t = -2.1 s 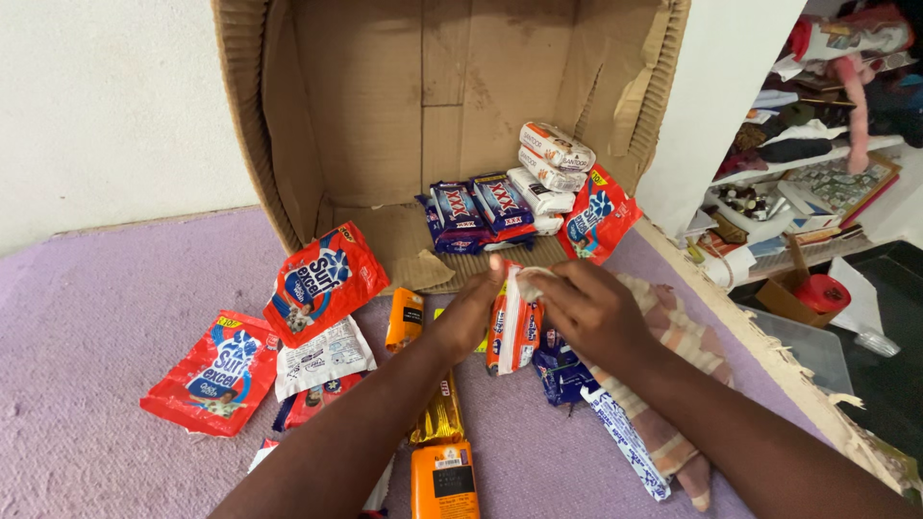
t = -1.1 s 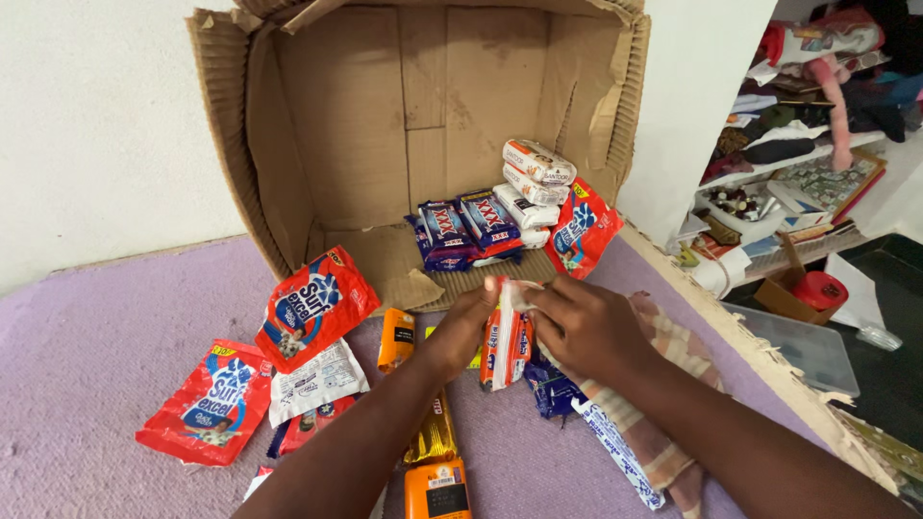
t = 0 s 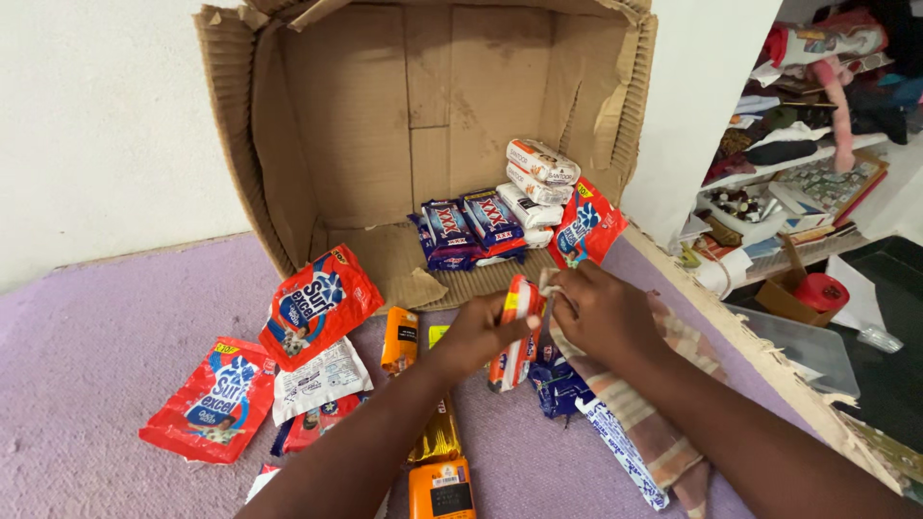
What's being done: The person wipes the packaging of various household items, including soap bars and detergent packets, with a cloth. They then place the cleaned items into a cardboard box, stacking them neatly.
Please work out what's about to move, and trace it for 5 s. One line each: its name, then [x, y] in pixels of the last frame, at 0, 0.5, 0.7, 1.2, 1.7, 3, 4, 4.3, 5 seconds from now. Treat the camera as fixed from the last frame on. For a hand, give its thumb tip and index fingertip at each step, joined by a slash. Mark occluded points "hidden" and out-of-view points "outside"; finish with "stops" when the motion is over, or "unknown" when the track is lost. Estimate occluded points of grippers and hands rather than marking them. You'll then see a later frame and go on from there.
orange and white soap packet: [515, 334] [535, 300] [524, 294] [520, 293] [472, 244] [448, 221] stops
striped cloth: [646, 392] [643, 400] [645, 402] [648, 386] [601, 371] [596, 373] [601, 398] [613, 398] [618, 400]
gold Varsha soap packet: [437, 431] [437, 431] [437, 431] [437, 431] [437, 431] [437, 431] [437, 431] [437, 431] [470, 411]
left hand: [536, 324]/[536, 321] [532, 320]/[527, 300] [502, 305]/[520, 277] [493, 300]/[499, 270] [447, 295]/[425, 247] [450, 305]/[432, 262] [440, 306]/[468, 274] [395, 432]/[470, 386] [439, 426]/[472, 384]
right hand: [557, 296]/[555, 281] [561, 306]/[540, 262] [540, 312]/[529, 273] [541, 307]/[533, 282] [499, 257]/[491, 237] [491, 271]/[487, 250] [500, 329]/[483, 310] [506, 328]/[492, 309] [507, 330]/[491, 309]

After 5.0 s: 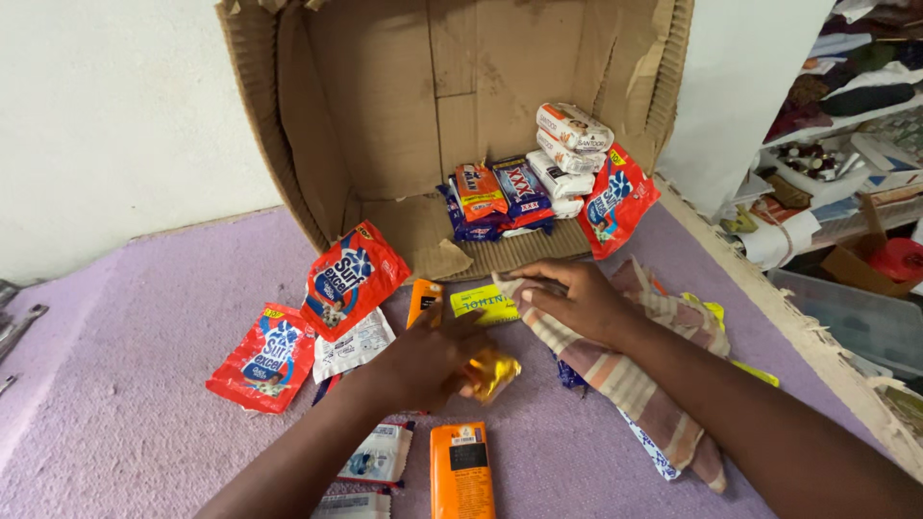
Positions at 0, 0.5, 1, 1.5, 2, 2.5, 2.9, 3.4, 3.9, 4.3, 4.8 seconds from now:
striped cloth: [635, 369] [621, 352] [591, 355] [594, 369] [594, 369] [594, 369] [594, 369] [594, 369] [592, 374] [573, 352] [581, 347]
gold Varsha soap packet: [490, 373] [484, 321] [477, 313] [479, 323] [482, 326] [488, 335] [490, 333] [471, 324] [453, 312] [468, 337] [465, 321]
left hand: [461, 386]/[493, 348] [456, 294]/[495, 299] [445, 289]/[479, 294] [478, 315]/[491, 286] [487, 322]/[488, 302] [499, 339]/[497, 302] [503, 349]/[496, 298] [458, 306]/[487, 301] [424, 287]/[457, 279] [454, 302]/[480, 300] [434, 291]/[476, 296]
right hand: [528, 298]/[513, 278] [527, 282]/[529, 254] [481, 359]/[459, 336] [490, 326]/[500, 313] [498, 326]/[502, 315] [517, 313]/[517, 308] [524, 299]/[527, 297] [506, 321]/[508, 311] [528, 327]/[500, 303] [490, 341]/[470, 297] [492, 372]/[456, 348]

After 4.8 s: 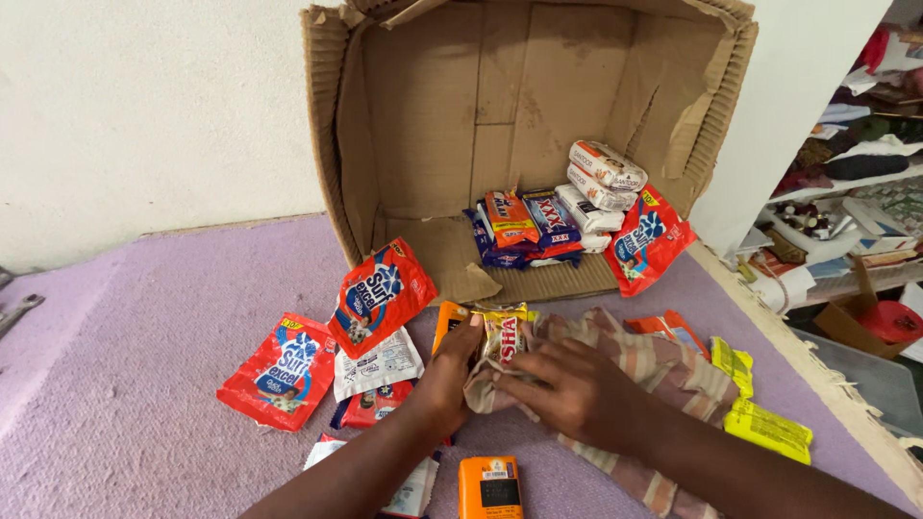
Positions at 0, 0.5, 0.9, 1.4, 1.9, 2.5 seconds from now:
gold Varsha soap packet: [500, 350] [501, 358] [484, 339] [505, 364] [470, 332] [485, 344]
left hand: [473, 317]/[513, 326] [479, 320]/[508, 321] [454, 309]/[489, 309] [478, 317]/[534, 335] [449, 300]/[477, 300] [457, 308]/[496, 310]
right hand: [532, 407]/[499, 378] [550, 359]/[524, 321] [531, 416]/[495, 386] [541, 364]/[518, 326] [534, 396]/[499, 367] [533, 384]/[527, 357]

